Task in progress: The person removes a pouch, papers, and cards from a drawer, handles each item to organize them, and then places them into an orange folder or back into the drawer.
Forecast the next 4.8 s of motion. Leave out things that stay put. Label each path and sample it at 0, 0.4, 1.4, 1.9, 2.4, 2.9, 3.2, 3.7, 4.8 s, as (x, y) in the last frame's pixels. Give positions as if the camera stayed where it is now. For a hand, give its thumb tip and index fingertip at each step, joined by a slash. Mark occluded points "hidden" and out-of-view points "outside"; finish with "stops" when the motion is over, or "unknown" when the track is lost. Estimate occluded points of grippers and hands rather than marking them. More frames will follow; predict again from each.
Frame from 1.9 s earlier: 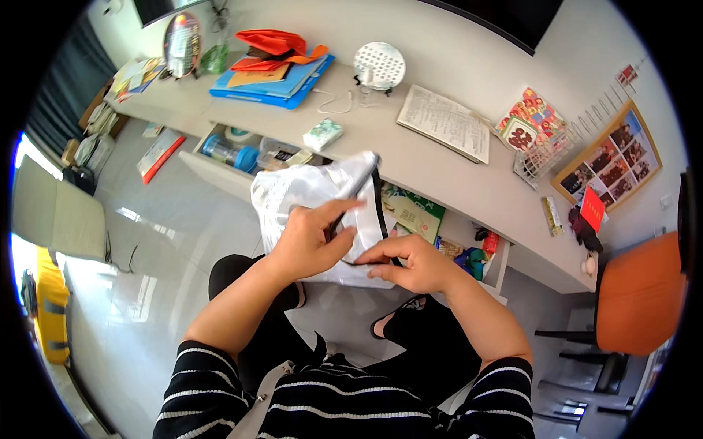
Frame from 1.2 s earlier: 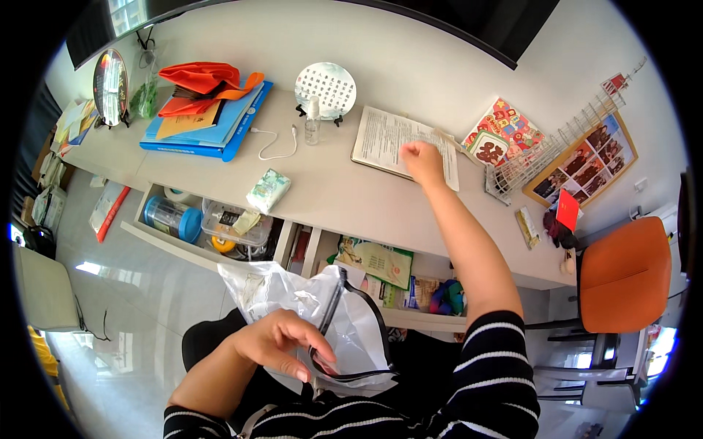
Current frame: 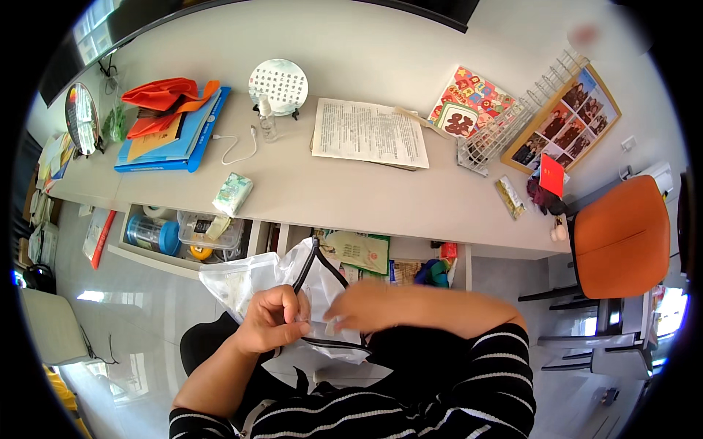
translucent pouch with black zipper: (291, 296) (299, 286) (314, 274) (312, 270) (307, 281) (309, 270) (310, 266) (302, 270) (254, 326)
pale wooden comb: (424, 122) (424, 122) (438, 165) stops
left hand: (307, 329)/(286, 320) (303, 315)/(282, 305) (315, 308)/(295, 298) (316, 303)/(297, 293) (318, 305)/(299, 294) (332, 276)/(316, 267) (327, 282)/(310, 271) (328, 284)/(313, 273) (308, 390)/(300, 382)
right hand: (336, 311)/(332, 304) (380, 164)/(414, 145) (432, 138)/(435, 138) (423, 121)/(424, 120) (365, 249)/(363, 251) (421, 123)/(420, 122) (419, 113)/(418, 114) (414, 122)/(413, 122) (232, 259)/(231, 257)

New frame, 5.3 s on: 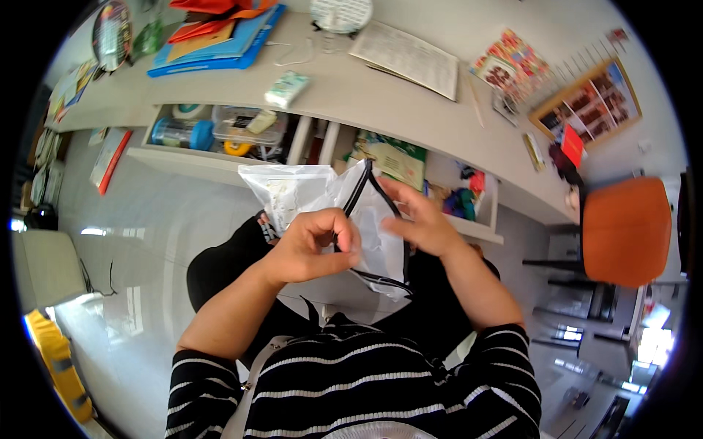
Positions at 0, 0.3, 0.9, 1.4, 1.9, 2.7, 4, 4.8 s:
translucent pouch with black zipper: (335, 214) (377, 252) (367, 257) (368, 279) (369, 247) (371, 229) (401, 223) (385, 266)
printed paper sheets: (406, 57) (406, 57) (406, 57) (406, 57) (406, 57) (406, 57) (446, 93) (471, 197)
green and white tissue pack: (288, 89) (288, 89) (288, 89) (288, 89) (288, 89) (424, 176) (455, 175) (455, 175)
left hand: (354, 263)/(343, 250) (402, 320)/(410, 307) (366, 276)/(368, 266) (355, 273)/(359, 219) (361, 254)/(351, 241) (349, 228)/(357, 225) (392, 218)/(387, 206) (411, 216)/(402, 216)
right hand: (384, 213)/(379, 184) (410, 261)/(410, 235) (405, 255)/(402, 238) (396, 272)/(394, 265) (377, 181)/(378, 174) (418, 188)/(434, 164) (488, 119)/(491, 113) (531, 167)/(515, 140)

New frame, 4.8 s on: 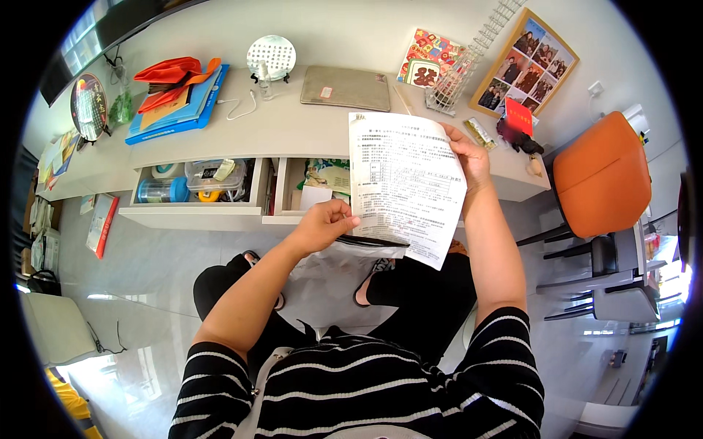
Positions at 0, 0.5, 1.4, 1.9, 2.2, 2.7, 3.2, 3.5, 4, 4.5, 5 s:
translucent pouch with black zipper: (346, 269) (352, 263) (346, 257) (347, 249) (348, 244) (346, 263) (353, 240) (358, 240) (410, 220) (413, 205) (399, 229)
printed paper sheets: (404, 187) (380, 182) (403, 123) (353, 86) stops
beige drawer with packets and colorful items: (324, 189) (324, 189) (324, 189) (324, 189) (324, 189) (369, 193) (363, 178) stops
cream mushroom-shaped massager: (535, 166) (535, 166) (535, 166) (535, 166) (535, 166) (535, 166) (535, 166) (535, 166) (535, 166) (526, 159) (463, 177)
left hand: (358, 219)/(352, 222) (347, 212)/(344, 218) (349, 221)/(346, 220) (350, 215)/(343, 213) (350, 217)/(344, 215) (348, 227)/(340, 220) (358, 208)/(349, 208) (370, 200)/(367, 205) (400, 210)/(397, 208) (404, 200)/(397, 203) (403, 218)/(399, 222)
right hand: (453, 142)/(433, 125) (423, 180)/(412, 172) (422, 152)/(422, 140) (341, 106)/(339, 110) (361, 208)/(355, 204) (372, 207)/(372, 210) (360, 172)/(362, 176) (370, 208)/(372, 201) (483, 185)/(483, 182) (530, 159)/(530, 155) (478, 173)/(461, 168)

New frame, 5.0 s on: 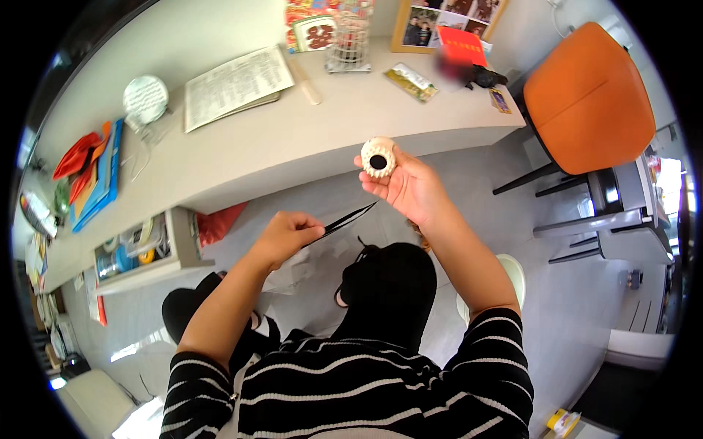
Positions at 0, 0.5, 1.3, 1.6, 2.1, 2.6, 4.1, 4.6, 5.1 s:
translucent pouch with black zipper: (319, 244) (298, 269) (299, 285) (298, 287) (302, 295) (300, 279) (293, 231) (308, 277) (297, 278)
cream mushroom-shaped massager: (379, 158) (326, 237) (319, 230) (308, 238) (309, 247) (315, 272) (256, 300) (269, 260) (306, 246)
left hand: (320, 230)/(319, 234) (290, 244)/(292, 245) (296, 246)/(305, 240) (309, 254)/(303, 250) (308, 263)/(310, 260) (287, 253)/(288, 246) (297, 264)/(299, 255) (295, 264)/(298, 250) (308, 264)/(293, 241)
right hand: (399, 147)/(375, 147) (320, 228)/(314, 199) (341, 200)/(318, 199) (323, 219)/(301, 215) (322, 222)/(300, 223) (310, 252)/(318, 245) (274, 283)/(248, 276) (275, 268)/(256, 247) (291, 265)/(299, 235)

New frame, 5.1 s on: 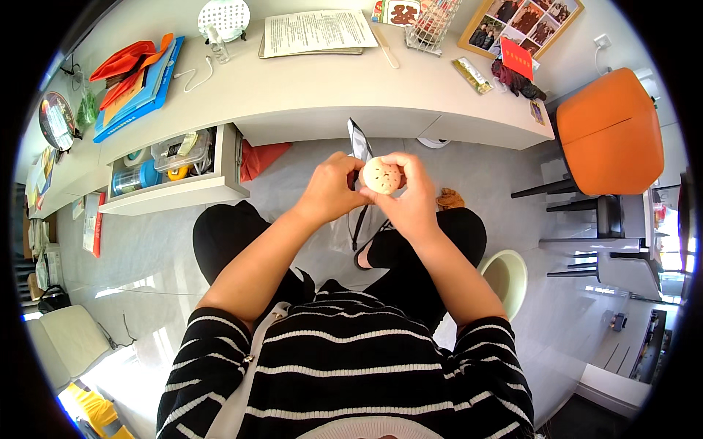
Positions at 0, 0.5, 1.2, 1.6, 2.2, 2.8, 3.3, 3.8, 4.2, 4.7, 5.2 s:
translucent pouch with black zipper: (358, 209) (362, 215) (363, 223) (369, 220) stops
cream mushroom-shaped massager: (381, 176) (380, 181) (382, 182) (385, 183) (386, 190) (384, 183) (389, 184) (386, 186) (382, 188) (378, 190) (383, 185)
left hand: (374, 196)/(363, 173) (375, 198)/(373, 175) (373, 173)/(377, 188) (372, 176)/(378, 189) (375, 193)/(380, 178) (379, 199)/(383, 174) (381, 205)/(384, 168) (384, 198)/(382, 183) (378, 197)/(379, 188) (368, 195)/(376, 185) (378, 195)/(382, 181)
right hand: (366, 189)/(386, 160) (378, 187)/(382, 166) (399, 176)/(384, 171) (407, 175)/(391, 172) (403, 188)/(395, 168) (387, 201)/(401, 153) (391, 198)/(394, 168) (382, 205)/(392, 168) (389, 191)/(393, 176) (398, 184)/(388, 186) (404, 181)/(391, 174)

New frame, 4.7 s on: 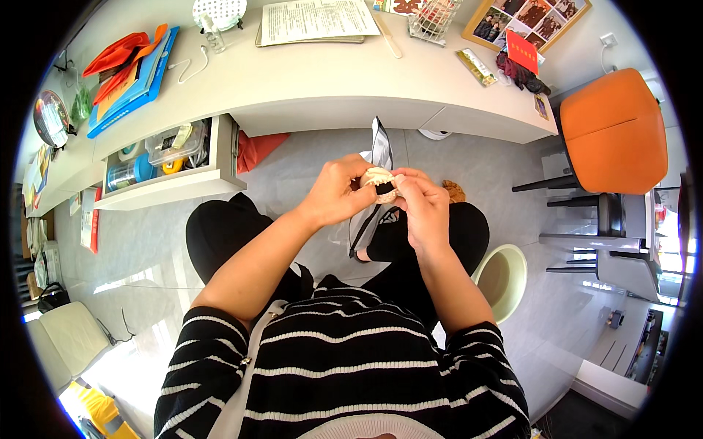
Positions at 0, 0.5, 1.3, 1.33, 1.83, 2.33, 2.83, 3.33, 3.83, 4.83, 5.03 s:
translucent pouch with black zipper: (368, 214) (368, 214) (378, 208) (378, 207) (369, 205) (382, 184) (392, 187) (386, 180) (400, 183) (400, 168) (381, 184)
cream mushroom-shaped massager: (380, 184) (385, 179) (396, 172) (396, 172) (394, 175) (378, 187) (392, 189) hidden hidden hidden hidden
small stack of cards: (540, 108) (540, 108) (540, 108) (540, 108) (540, 108) (540, 108) (540, 108) (539, 105) (503, 104) (447, 121) (423, 127)
left hand: (369, 189)/(378, 178) (380, 190)/(384, 175) (384, 191)/(384, 175) (384, 191)/(384, 174) (369, 177)/(372, 169) (358, 180)/(364, 169) (371, 189)/(383, 181) (367, 183)/(380, 177) (375, 185)/(389, 178) (397, 149)/(393, 145) (380, 145)/(374, 154)
right hand: (401, 178)/(390, 180) (407, 175)/(394, 168) (403, 190)/(418, 147) (402, 190)/(418, 146) (414, 165)/(394, 154) (401, 183)/(399, 168) (461, 137)/(462, 130) (527, 105)/(540, 107) (490, 124)/(499, 106) (444, 138)/(443, 134) (428, 143)/(426, 136)

